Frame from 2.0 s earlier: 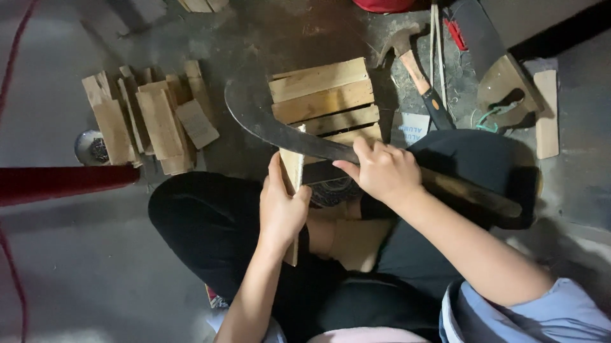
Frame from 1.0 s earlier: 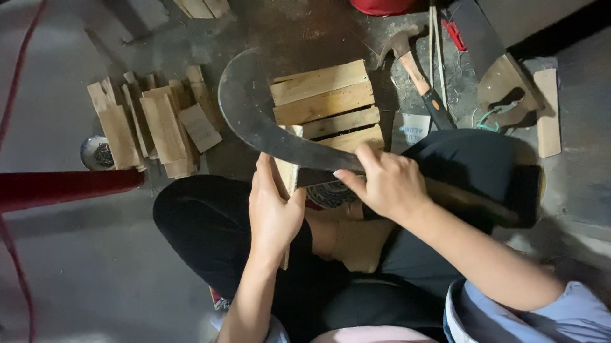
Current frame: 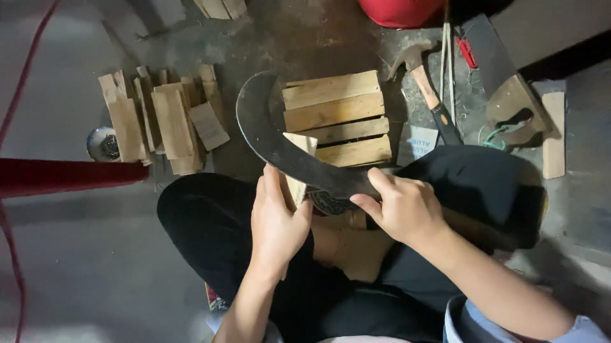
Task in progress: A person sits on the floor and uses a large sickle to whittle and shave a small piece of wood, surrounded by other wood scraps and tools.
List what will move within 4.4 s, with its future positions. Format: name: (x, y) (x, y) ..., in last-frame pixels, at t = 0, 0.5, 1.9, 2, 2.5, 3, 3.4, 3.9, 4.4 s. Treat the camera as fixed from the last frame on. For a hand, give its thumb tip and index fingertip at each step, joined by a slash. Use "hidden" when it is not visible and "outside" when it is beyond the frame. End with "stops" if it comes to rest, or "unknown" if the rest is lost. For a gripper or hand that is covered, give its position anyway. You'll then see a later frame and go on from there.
large curved sickle with wooden handle: (348, 182) (351, 173) (349, 189) (347, 191) (495, 100) (372, 201) (357, 208) (374, 199) (384, 172)
small flat wooden plank: (294, 191) (296, 190) (295, 207) (293, 210) (237, 258) (293, 204) (296, 217) (299, 217) (294, 201)
left hand: (307, 202)/(278, 151) (307, 205)/(271, 156) (302, 230)/(281, 171) (299, 236)/(283, 180) (248, 289)/(222, 229) (294, 232)/(273, 171) (293, 240)/(276, 185) (289, 250)/(279, 188) (290, 234)/(273, 174)
right hand: (353, 197)/(376, 184) (351, 187)/(379, 177) (350, 202)/(383, 179) (348, 201)/(380, 176) (503, 130)/(508, 141) (380, 218)/(400, 195) (356, 218)/(390, 194) (388, 207)/(421, 194) (392, 190)/(407, 193)

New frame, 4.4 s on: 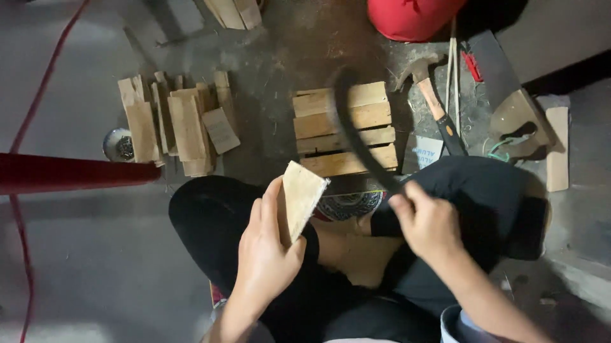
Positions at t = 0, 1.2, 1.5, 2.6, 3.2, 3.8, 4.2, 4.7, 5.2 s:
large curved sickle with wooden handle: (387, 181) (476, 153) (374, 215) (477, 141) (479, 76) (474, 92) stops
small flat wooden plank: (298, 208) (295, 211) (312, 213) (290, 220) (291, 216) (295, 205) (287, 185) (293, 172) (256, 189)
slatted wooden crate: (345, 131) (345, 131) (345, 131) (345, 131) (345, 131) (345, 131) (345, 131) (345, 121) (364, 88)
left hand: (293, 240)/(278, 180) (286, 246)/(283, 186) (307, 240)/(314, 181) (268, 190)/(300, 182) (272, 194)/(301, 184) (275, 186)/(301, 181) (283, 157)/(285, 166) (284, 149)/(291, 158) (236, 168)/(246, 166)
right hand: (394, 199)/(409, 202) (482, 167)/(478, 177) (380, 225)/(400, 211) (466, 143)/(489, 146) (478, 81)/(489, 65) (435, 99)/(436, 102) (393, 144)/(404, 135) (381, 130)/(406, 104) (367, 124)/(376, 103)

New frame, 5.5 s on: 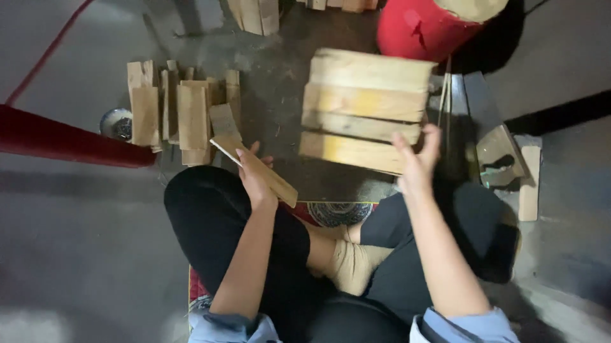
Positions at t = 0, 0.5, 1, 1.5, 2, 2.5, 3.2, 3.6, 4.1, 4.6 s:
large curved sickle with wooden handle: (462, 119) (462, 119) (462, 119) (462, 119) (462, 119) (462, 119) (462, 119) (462, 119) (481, 116) (492, 106)
small flat wooden plank: (255, 171) (276, 174) (291, 169) (332, 147) (279, 144) (245, 123) (302, 119) (342, 125) (331, 134) (327, 133)
slatted wooden crate: (366, 111) (338, 127) (345, 129) stops
left hand: (240, 151)/(255, 142) (274, 148)/(276, 154) (295, 142)/(277, 144) (239, 144)/(220, 134) (212, 116)/(180, 108) (264, 135)/(231, 122) (312, 141)/(286, 100) (341, 145)/(331, 107) (319, 162)/(298, 118) (306, 164)/(292, 132)
right hand: (389, 131)/(419, 125) (370, 134)/(384, 128) (310, 224)/(318, 188) (341, 192)/(340, 174) (295, 171)/(300, 172) (286, 172)/(287, 160) (453, 137)/(456, 135) (466, 146)/(480, 143) (478, 142)/(488, 137) (477, 135)/(494, 130)

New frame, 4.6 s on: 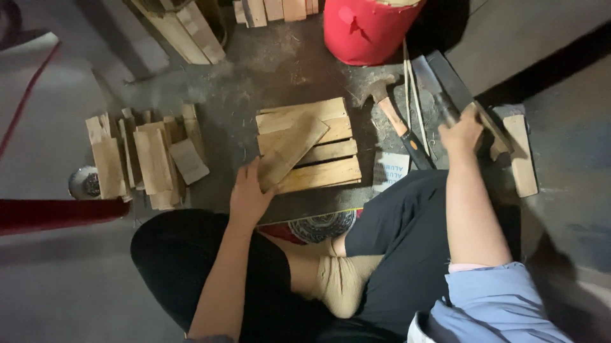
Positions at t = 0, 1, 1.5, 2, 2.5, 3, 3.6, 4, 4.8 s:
large curved sickle with wooden handle: (442, 98) (398, 207) (334, 217) (349, 209) (323, 213) (281, 242) (308, 221) (298, 241) (335, 193)
small flat wooden plank: (291, 152) (270, 143) (304, 177) (306, 186) (288, 191) (287, 187) (299, 200) (302, 198) (292, 205)
left hand: (276, 188)/(257, 158) (240, 160)/(242, 159) (275, 221)/(277, 198) (296, 254)/(306, 220) (294, 246)/(296, 206) (288, 245)/(294, 246) (290, 253)/(295, 242) (286, 258)/(280, 266) (280, 258)/(284, 220)
right hand: (445, 125)/(461, 117) (402, 260)/(400, 255) (372, 257)/(343, 220) (368, 250)/(353, 219) (349, 247)/(343, 245) (317, 251)/(305, 221) (326, 236)/(341, 224) (319, 257)/(340, 238) (350, 210)/(366, 201)

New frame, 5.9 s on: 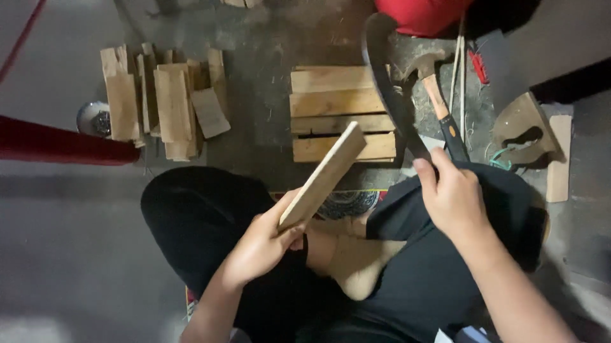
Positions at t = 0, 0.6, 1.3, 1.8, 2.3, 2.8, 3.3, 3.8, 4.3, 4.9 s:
large curved sickle with wooden handle: (418, 148) (354, 211) (413, 169) (414, 145) (375, 161) (391, 175) stops
small flat wooden plank: (321, 178) (329, 168) (312, 180) (301, 170) (336, 175) (343, 176) (346, 177) (350, 182) (363, 188) (332, 177)
left hand: (299, 231)/(312, 190) (305, 224)/(310, 210) (288, 230)/(303, 186) (293, 220)/(293, 180) (326, 218)/(322, 179) (335, 221)/(328, 180) (338, 220)/(331, 181) (341, 224)/(335, 185) (351, 230)/(347, 191) (325, 222)/(318, 181)
right hand: (422, 165)/(430, 161) (361, 228)/(386, 210) (426, 193)/(423, 192) (415, 158)/(417, 165) (381, 172)/(386, 165) (372, 169)/(378, 174) (376, 173)/(378, 174) (376, 172)/(379, 182) (446, 146)/(448, 152) (413, 159)/(410, 161)

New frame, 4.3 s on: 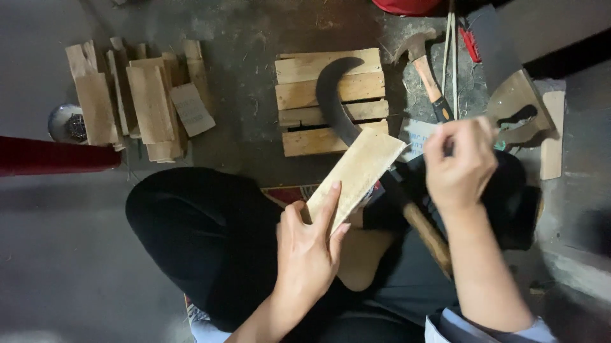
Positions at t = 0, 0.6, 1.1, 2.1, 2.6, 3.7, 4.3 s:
large curved sickle with wooden handle: (391, 184) (391, 184) (391, 184) (391, 184) (391, 184) (366, 156) (376, 195)
small flat wooden plank: (354, 181) (321, 171) (328, 175) (329, 180) (335, 177) (299, 182) (265, 181)
left hand: (344, 226)/(337, 185) (317, 219)/(306, 177) (322, 224)/(311, 181) (324, 225)/(315, 183) (330, 223)/(321, 183) (282, 217)/(302, 178) (248, 185)/(293, 204)
right hand: (439, 130)/(442, 136) (405, 145)/(402, 148) (356, 153)/(360, 161) (402, 109)/(410, 115) (375, 129)/(383, 135) (358, 166)/(371, 146) (379, 206)/(376, 205)

